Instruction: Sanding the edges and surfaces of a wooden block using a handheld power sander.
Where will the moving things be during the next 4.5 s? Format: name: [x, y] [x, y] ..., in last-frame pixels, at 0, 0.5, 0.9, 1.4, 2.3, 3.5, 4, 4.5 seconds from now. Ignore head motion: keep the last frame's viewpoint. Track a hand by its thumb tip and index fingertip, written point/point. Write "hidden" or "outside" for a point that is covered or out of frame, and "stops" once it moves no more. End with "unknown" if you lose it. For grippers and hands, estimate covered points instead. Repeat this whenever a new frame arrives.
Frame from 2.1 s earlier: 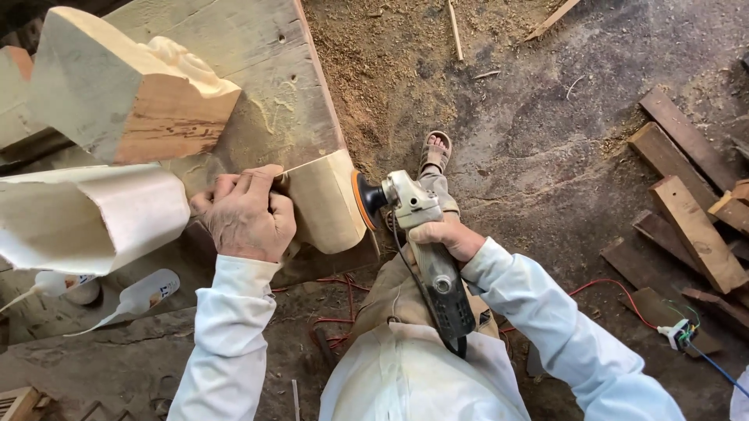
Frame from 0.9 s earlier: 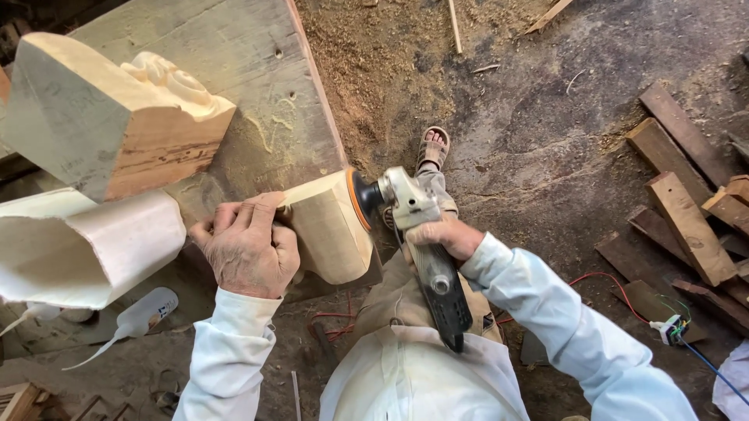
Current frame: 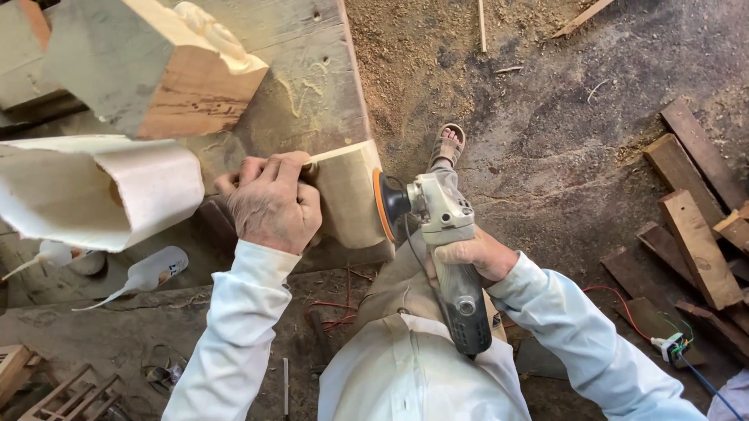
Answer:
handheld power sander with orange disc: [451, 248] [451, 255] [451, 250] [444, 220] [443, 221] [449, 236] [447, 238] [459, 231]
right hand: [437, 259]/[431, 259] [437, 267]/[431, 271] [439, 258]/[433, 257] [422, 220]/[418, 216] [427, 221]/[425, 228] [432, 245]/[426, 247] [433, 237]/[427, 239] [445, 224]/[441, 219]

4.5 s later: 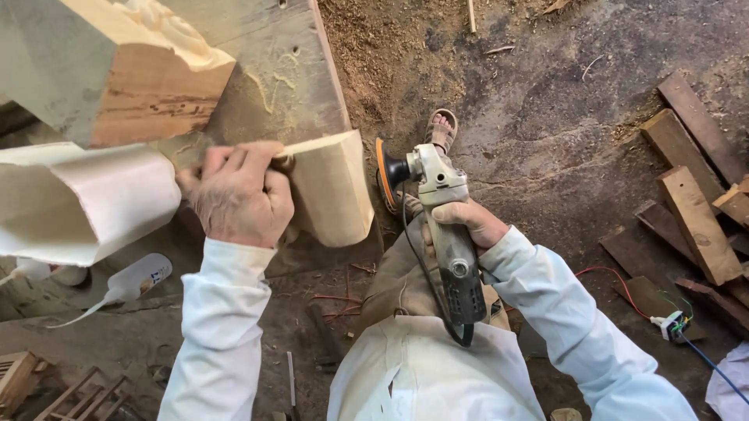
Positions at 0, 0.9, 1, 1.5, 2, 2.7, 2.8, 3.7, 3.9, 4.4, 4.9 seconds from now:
handheld power sander with orange disc: [447, 222] [434, 234] [434, 233] [431, 220] [429, 210] [549, 242] [566, 250] [441, 238] [440, 230] [442, 241] [444, 246]
pale curved wooden block: [326, 189] [328, 186] [328, 185] [327, 185] [324, 184] [323, 191] [324, 186] [323, 179] [327, 177] [335, 174] [334, 173]
left hand: [265, 180]/[281, 156] [266, 175]/[283, 155] [266, 175]/[283, 155] [264, 176]/[283, 153] [264, 176]/[281, 154] [321, 233]/[275, 140] [304, 233]/[279, 141] [297, 223]/[282, 130] [311, 221]/[281, 130] [314, 214]/[289, 126] [315, 213]/[288, 126]
right hand: [432, 217]/[428, 210] [417, 232]/[415, 228] [418, 233]/[417, 230] [411, 216]/[410, 215] [410, 206]/[408, 204] [529, 242]/[497, 225] [557, 243]/[524, 236] [427, 224]/[417, 231] [428, 219]/[414, 217] [430, 234]/[417, 231] [432, 240]/[417, 236]

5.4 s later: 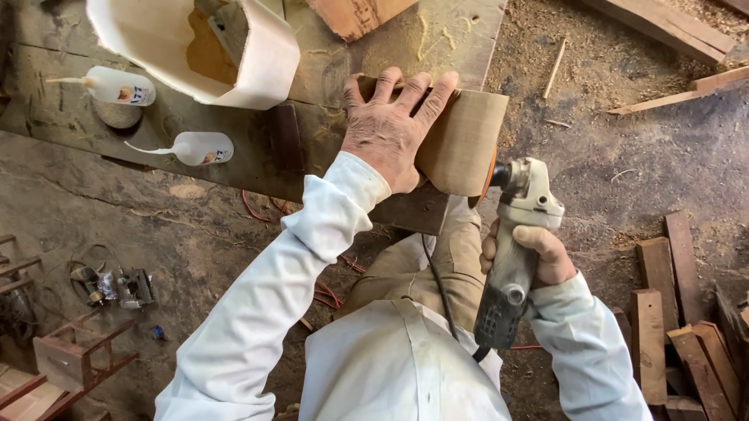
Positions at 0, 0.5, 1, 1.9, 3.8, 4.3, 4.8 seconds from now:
handheld power sander with orange disc: [522, 243] [528, 234] [541, 204] [512, 226] outside outside outside
pale curved wooden block: [459, 139] [457, 140] [461, 140] [455, 138] [392, 61] [383, 52] [410, 65]
left hand: [409, 171]/[451, 78] [403, 169]/[447, 81] [406, 168]/[446, 79] [403, 167]/[445, 75] [340, 74]/[349, 51] [397, 132]/[326, 66] [416, 103]/[356, 62]
right hand: [515, 235]/[495, 229] [524, 229]/[496, 223] [539, 199]/[508, 193] [510, 212]/[490, 215] outside outside outside

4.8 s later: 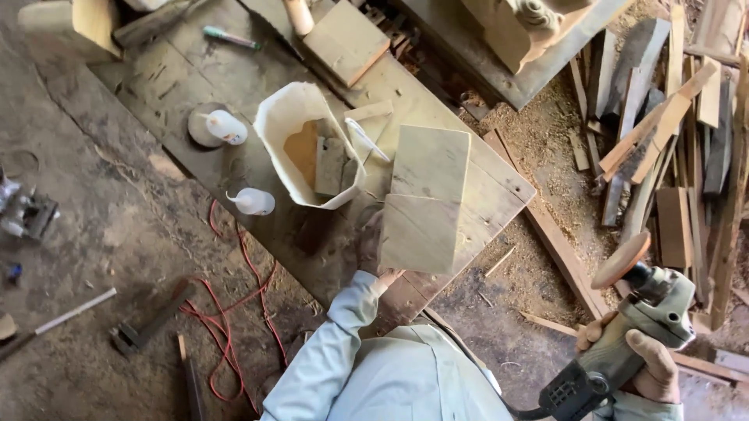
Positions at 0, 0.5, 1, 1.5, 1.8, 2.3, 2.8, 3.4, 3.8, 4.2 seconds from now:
handheld power sander with orange disc: [623, 345] [609, 330] [634, 373] [545, 414] [482, 411] [450, 388] [457, 370] [456, 353] [460, 360] [464, 369]
pale curved wooden block: [418, 234] [431, 242] [433, 253] [429, 286] [440, 299] stops
left hand: [407, 255]/[387, 212] [413, 266]/[389, 226] [415, 276]/[391, 226] [392, 289]/[436, 251] [402, 292]/[453, 264] [398, 292]/[450, 264] [402, 292]/[458, 268] stops
right hand: [631, 337]/[606, 321] [614, 324]/[591, 312] [641, 366]/[615, 350] [552, 406]/[527, 390] [494, 398]/[475, 381] [451, 379]/[437, 367] [456, 360]/[447, 354] [455, 336]/[447, 332] [457, 348]/[449, 345] [457, 362]/[447, 355]

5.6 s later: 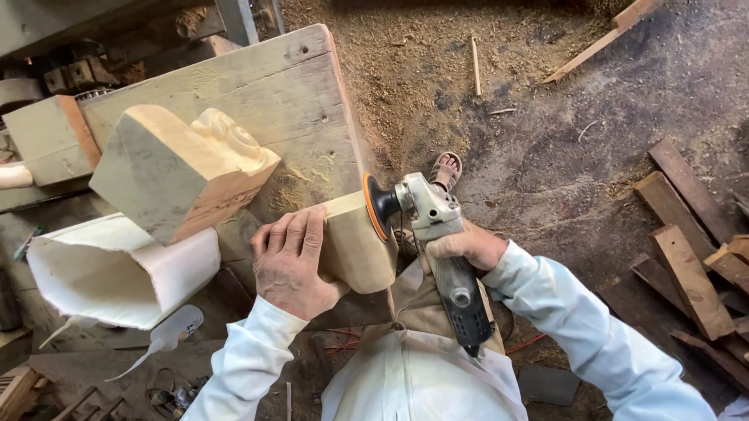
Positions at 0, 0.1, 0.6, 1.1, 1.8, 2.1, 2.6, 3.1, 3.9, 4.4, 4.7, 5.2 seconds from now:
handheld power sander with orange disc: [445, 251] [448, 258] [447, 262] [457, 291] [459, 288] [457, 270] [460, 279] [450, 261] [445, 257] [446, 252] [447, 257] [448, 262]
left hand: [333, 268]/[324, 210] [333, 267]/[323, 209] [333, 270]/[324, 210] [329, 265]/[321, 207] [323, 271]/[319, 205] [326, 270]/[321, 205] [328, 268]/[318, 206] [320, 267]/[320, 209] [318, 267]/[318, 209] [325, 266]/[319, 209] stops
right hand: [430, 251]/[422, 249] [431, 262]/[421, 257] [431, 259]/[422, 256] [445, 302]/[437, 299] [444, 292]/[433, 293] [441, 275]/[424, 270] [446, 281]/[434, 277] [431, 256]/[424, 255] [430, 260]/[426, 263] [427, 253]/[417, 251] [426, 247]/[421, 244] [433, 270]/[428, 270]

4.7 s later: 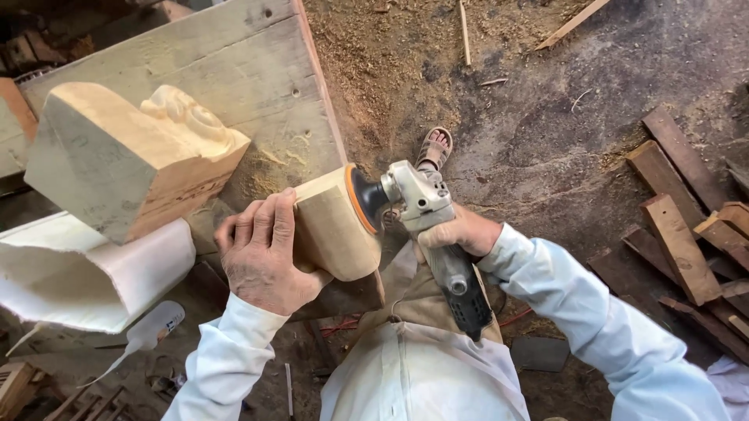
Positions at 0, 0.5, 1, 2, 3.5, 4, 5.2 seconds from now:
handheld power sander with orange disc: [438, 240] [439, 245] [444, 256] [444, 270] [511, 294] [455, 259] [440, 236]
pale curved wooden block: [334, 225] [333, 223] [334, 224] [333, 225] [316, 184] [317, 204] [320, 206]
left hand: [307, 257]/[290, 195] [309, 258]/[290, 194] [311, 261]/[291, 193] [312, 256]/[290, 193] [286, 196]/[276, 172] [305, 184]/[294, 161] [305, 186]/[291, 164]
right hand: [415, 231]/[410, 227] [423, 254]/[418, 254] [425, 252]/[423, 259] [428, 274]/[423, 278] [505, 285]/[481, 284] [443, 250]/[429, 246] [429, 234]/[410, 232]

